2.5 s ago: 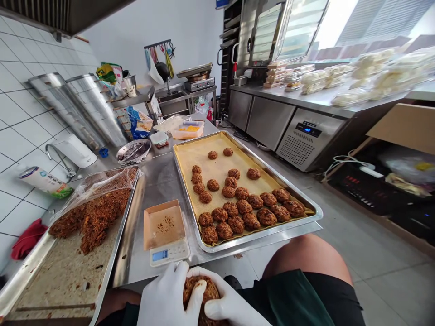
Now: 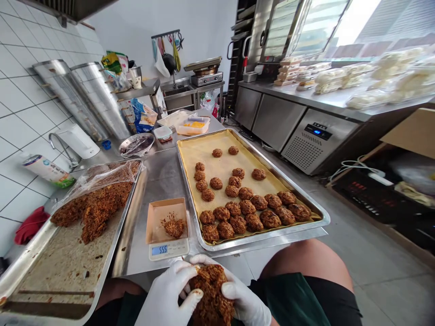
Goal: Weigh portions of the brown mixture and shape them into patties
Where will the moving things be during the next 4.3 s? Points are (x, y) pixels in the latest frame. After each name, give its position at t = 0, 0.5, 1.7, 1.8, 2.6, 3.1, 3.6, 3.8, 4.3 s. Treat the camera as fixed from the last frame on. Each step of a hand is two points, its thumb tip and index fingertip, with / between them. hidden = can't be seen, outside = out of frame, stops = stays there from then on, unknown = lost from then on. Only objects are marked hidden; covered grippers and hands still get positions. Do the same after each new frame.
large lump of brown mixture: (211, 294) (211, 299) (216, 289) (215, 290) (216, 294) (220, 294) (227, 302) (225, 305) (221, 295)
left hand: (192, 290)/(203, 274) (185, 293)/(196, 287) (137, 222)/(140, 217) (137, 229)/(137, 225) (160, 240)/(166, 240) (196, 282)/(207, 276) (189, 272)/(195, 275) (178, 251)/(179, 239) (156, 226)/(167, 218)
right hand: (225, 292)/(200, 260) (225, 297)/(198, 276) (228, 272)/(206, 262) (228, 272)/(207, 262) (229, 272)/(206, 264) (229, 272)/(208, 268) (241, 294)/(210, 285) (241, 299)/(207, 288) (233, 277)/(208, 270)

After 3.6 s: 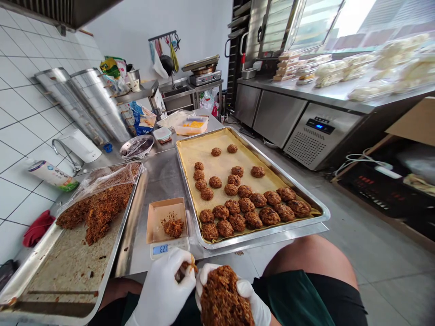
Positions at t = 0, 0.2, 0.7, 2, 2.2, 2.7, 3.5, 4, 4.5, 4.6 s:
large lump of brown mixture: (224, 298) (222, 301) (219, 292) (218, 285) (218, 284) (217, 285) (215, 283) stops
brown mixture patty: (173, 226) (173, 226) (173, 226) (170, 219) (167, 217) (145, 218) (143, 233) (145, 242) (157, 244) (147, 248)
left hand: (187, 270)/(194, 272) (176, 249)/(177, 238) (155, 226)/(166, 218) (168, 213)/(176, 215) (171, 210)/(172, 215) (151, 208)/(150, 206) (142, 219)/(148, 219) (148, 227)/(147, 227) (155, 227)/(163, 226) (145, 225)/(153, 240)
right hand: (237, 290)/(208, 282) (238, 295)/(205, 285) (231, 274)/(206, 268) (228, 268)/(205, 264) (230, 268)/(207, 264) (227, 270)/(205, 265) (226, 269)/(204, 265) (224, 269)/(203, 265) (224, 265)/(202, 262) (224, 265)/(203, 263)

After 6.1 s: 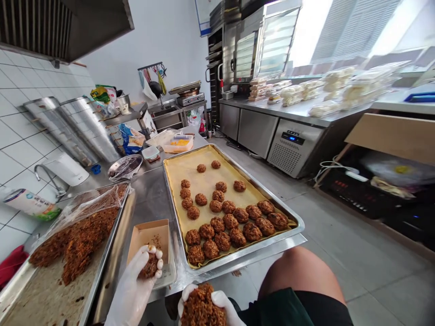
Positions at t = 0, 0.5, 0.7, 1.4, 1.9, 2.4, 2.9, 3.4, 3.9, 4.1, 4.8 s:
large lump of brown mixture: (202, 308) (196, 297) (194, 292) (186, 277) (179, 298) (175, 295) (185, 309) (202, 310) (209, 295) (208, 302) (202, 301)
brown mixture patty: (148, 265) (173, 208) (183, 200) (214, 172) stops
brown mixture patty: hidden hidden hidden hidden hidden hidden (151, 294) (134, 263) (143, 242) stops
left hand: (152, 253)/(153, 253) (186, 193)/(190, 200) unknown

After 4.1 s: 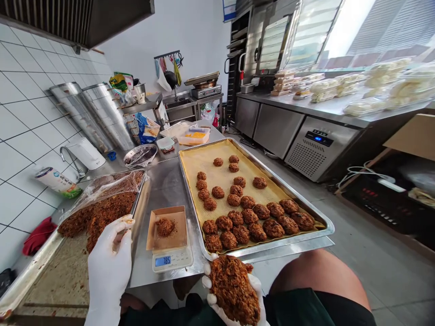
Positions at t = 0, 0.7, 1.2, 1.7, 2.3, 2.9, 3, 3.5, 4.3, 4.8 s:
large lump of brown mixture: (233, 290) (223, 288) (218, 291) (221, 289) (221, 292) (225, 291) (225, 290) (220, 289) stops
left hand: (131, 229)/(132, 223) (196, 288)/(206, 284) (159, 230)/(162, 225) (164, 226)/(166, 227) (155, 221)/(163, 218) (210, 287)/(223, 293) (207, 288)/(222, 288) (155, 227)/(160, 225) (163, 224)/(166, 225) (156, 219)/(160, 219)
right hand: (248, 275)/(218, 260) (233, 278)/(210, 270) (231, 279)/(204, 265) (233, 279)/(208, 267) (232, 279)/(208, 268) (231, 277)/(218, 277) (232, 276)/(217, 276) (231, 277)/(207, 263) stops

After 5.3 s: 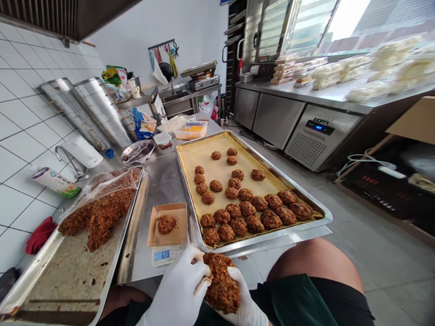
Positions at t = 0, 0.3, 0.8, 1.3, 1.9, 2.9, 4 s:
large lump of brown mixture: (221, 283) (221, 282) (217, 280) (218, 281) (217, 278) stops
brown mixture patty: (166, 224) (166, 224) (166, 224) (165, 218) (147, 238) (149, 247) (147, 247)
left hand: (205, 277)/(211, 283) (204, 281)/(216, 277) (162, 228)/(169, 220) (165, 219)/(171, 212) (152, 220)/(154, 218) (152, 228)/(156, 235) (147, 226)/(156, 238)

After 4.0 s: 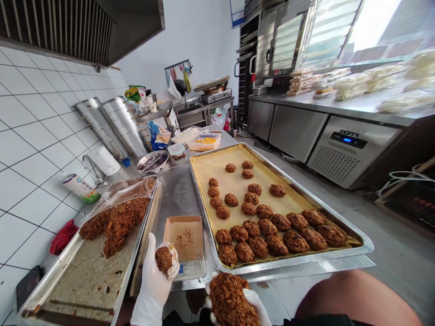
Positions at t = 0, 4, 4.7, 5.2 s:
large lump of brown mixture: (232, 301) hidden (211, 309) (211, 316)
brown mixture patty: (163, 259) (246, 181) stops
left hand: (162, 237)/(171, 250) (200, 240)/(202, 229) (198, 293)/(196, 267) (211, 313)/(206, 279)

